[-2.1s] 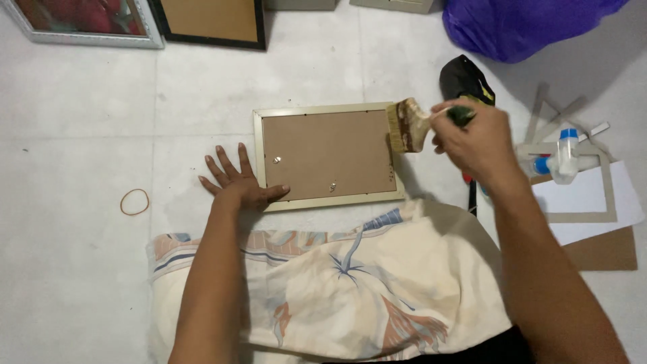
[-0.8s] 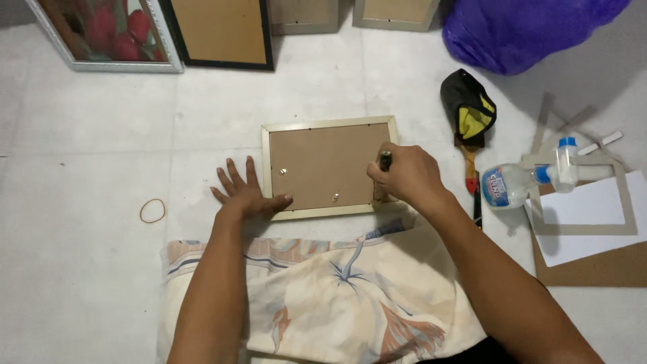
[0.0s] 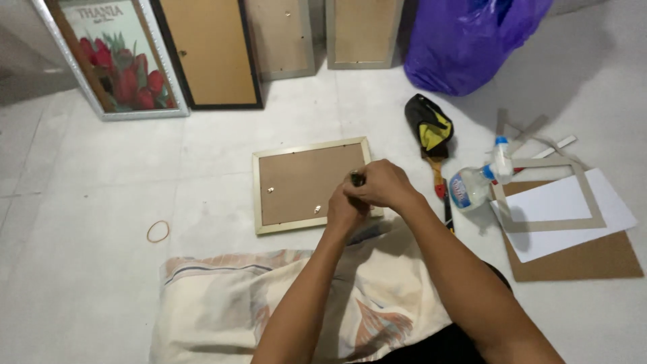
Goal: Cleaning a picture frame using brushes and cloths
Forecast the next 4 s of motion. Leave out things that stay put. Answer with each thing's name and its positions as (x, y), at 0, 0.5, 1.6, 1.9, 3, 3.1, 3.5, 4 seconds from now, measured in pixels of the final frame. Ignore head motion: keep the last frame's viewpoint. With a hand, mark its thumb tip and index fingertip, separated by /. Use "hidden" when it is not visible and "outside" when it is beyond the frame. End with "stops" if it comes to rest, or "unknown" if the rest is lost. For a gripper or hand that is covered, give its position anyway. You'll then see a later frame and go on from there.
wide paintbrush with green-tipped handle: (356, 188) (268, 202) (318, 184) (322, 188) (248, 168) (272, 162) (319, 159) (288, 190)
left hand: (371, 199)/(357, 182) (261, 202)/(259, 195) (337, 179)/(328, 205) (324, 186)/(327, 196) (265, 169)/(258, 176) (286, 161)/(280, 173) (327, 157)/(322, 171) (290, 194)/(286, 198)
right hand: (346, 190)/(363, 189) (343, 181)/(356, 161) (353, 164)/(361, 166) (353, 165)/(363, 165) (367, 162)/(366, 161) (368, 163)/(367, 161) (368, 164)/(365, 162) (334, 185)/(337, 165)

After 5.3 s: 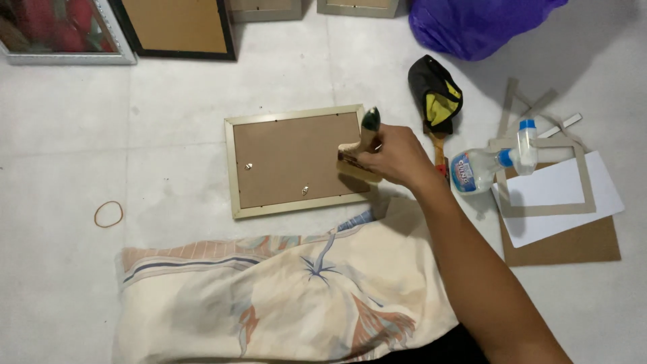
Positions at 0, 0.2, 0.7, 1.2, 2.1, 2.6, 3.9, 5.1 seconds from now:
wide paintbrush with green-tipped handle: (360, 154) (360, 176) (353, 147) (354, 135) (319, 196) (332, 188) (271, 190) (352, 125)
right hand: (362, 158)/(369, 154) (357, 172)/(368, 174) (355, 152)/(355, 143) (357, 144)/(357, 134) (314, 201)/(317, 200) (377, 135)/(371, 128) (396, 128)/(388, 127) (407, 113)/(399, 114)

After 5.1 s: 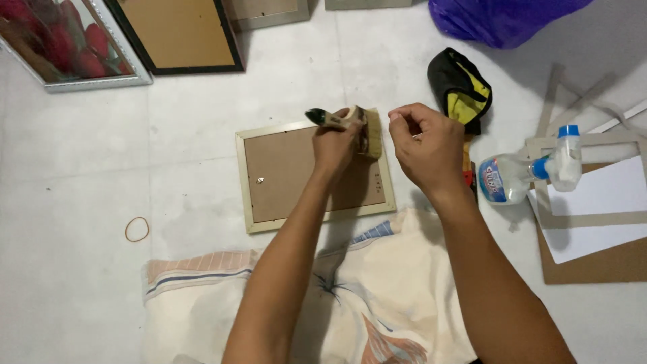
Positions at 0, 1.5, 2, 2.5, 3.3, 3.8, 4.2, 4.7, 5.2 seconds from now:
wide paintbrush with green-tipped handle: (353, 127) (373, 183) (219, 194) (193, 200) stops
dark grey and yellow cloth: (460, 87) (460, 87) (460, 87) (460, 87) (429, 95) (328, 176) (303, 180) (361, 145) (366, 156)
left hand: (364, 125)/(351, 112) (390, 186)/(370, 203) (229, 194)/(216, 189) (167, 195)/(112, 210) (199, 154)/(132, 133) (306, 182)/(306, 167) (268, 160)/(286, 163) (288, 177)/(285, 158) (348, 241)/(336, 215)
right hand: (400, 118)/(391, 119) (398, 123)/(393, 126) (390, 131)/(388, 131) (419, 145)/(420, 126) (465, 94)/(454, 77) (373, 141)/(358, 133) (330, 190)/(335, 156) (356, 150)/(374, 125) (381, 171)/(367, 149)

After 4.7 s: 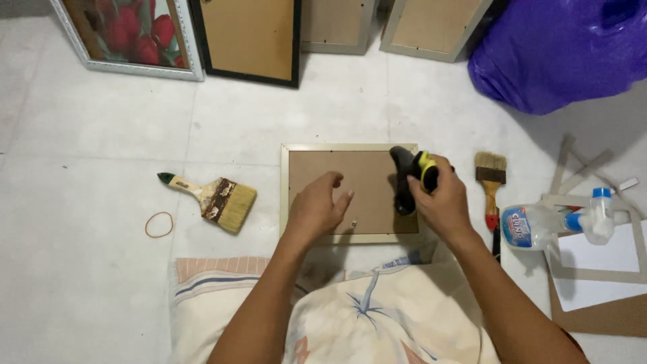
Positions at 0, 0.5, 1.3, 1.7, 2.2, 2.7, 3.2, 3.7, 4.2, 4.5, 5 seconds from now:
dark grey and yellow cloth: (412, 177) (394, 189) (413, 151) (427, 171) (419, 195) (408, 233) (421, 254) (520, 237) (488, 278) (515, 310) (546, 362)
cream floral pillow: (349, 317) (349, 317) (349, 317) (349, 317) (349, 317) (349, 317) (316, 334) (329, 333) (352, 345) (365, 349) (365, 349)
left hand: (345, 195)/(339, 177) (378, 266)/(362, 240) (372, 262)/(357, 233) (371, 264)/(357, 232) (373, 268)/(357, 231) (323, 182)/(310, 160) (438, 354)/(410, 321) (528, 353)/(530, 324) outside outside/(465, 360) outside/(414, 343)
right hand: (408, 180)/(425, 161) (407, 204)/(395, 182) (421, 166)/(415, 152) (436, 183)/(429, 169) (430, 206)/(418, 196) (418, 250)/(427, 239) (432, 273)/(435, 257) (519, 258)/(524, 248) (484, 299)/(488, 288) (509, 323)/(505, 314) outside/(537, 360)

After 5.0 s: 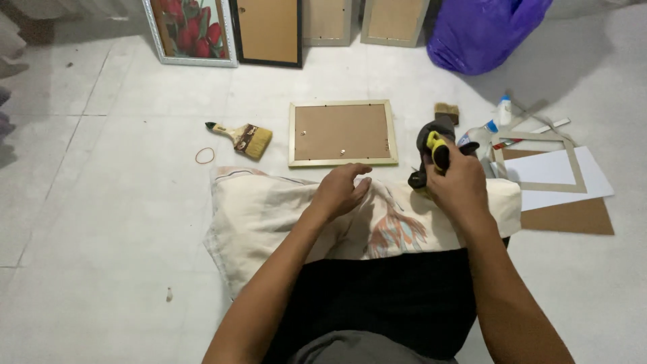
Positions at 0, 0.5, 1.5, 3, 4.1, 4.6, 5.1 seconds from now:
dark grey and yellow cloth: (437, 150) (422, 165) (337, 109) (346, 162) (277, 136) (281, 127) (299, 97)
left hand: (367, 182)/(368, 170) (319, 124)/(317, 114) (340, 123)/(337, 116) (338, 162)/(336, 162) (274, 129)/(272, 127) (274, 120)/(275, 117) (294, 96)/(298, 92)
right hand: (430, 163)/(436, 157) (422, 173)/(428, 175) (344, 84)/(348, 100) (357, 94)/(361, 93) (353, 102)/(357, 101) (353, 102)/(356, 99) (357, 98)/(360, 95)

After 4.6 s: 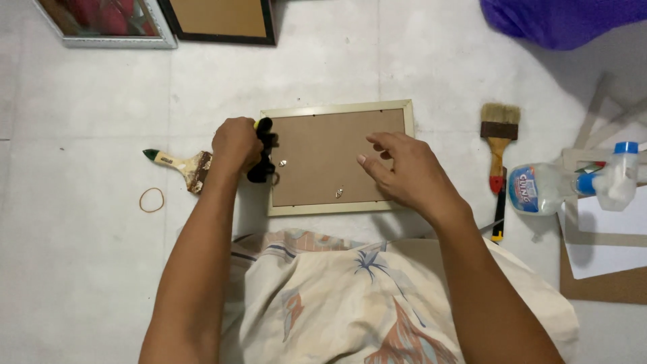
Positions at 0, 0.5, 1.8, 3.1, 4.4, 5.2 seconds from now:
dark grey and yellow cloth: (262, 150) (280, 118) (347, 103) (386, 223) (413, 171) (446, 170)
left hand: (250, 143)/(253, 135) (272, 117)/(277, 110) (338, 111)/(338, 107) (404, 227)/(401, 219) (283, 228)/(253, 175) (296, 231)/(253, 163)
right hand: (367, 159)/(371, 139) (373, 153)/(377, 134) (439, 106)/(428, 101) (449, 109)/(439, 104) (404, 153)/(446, 124) (449, 144)/(458, 130)

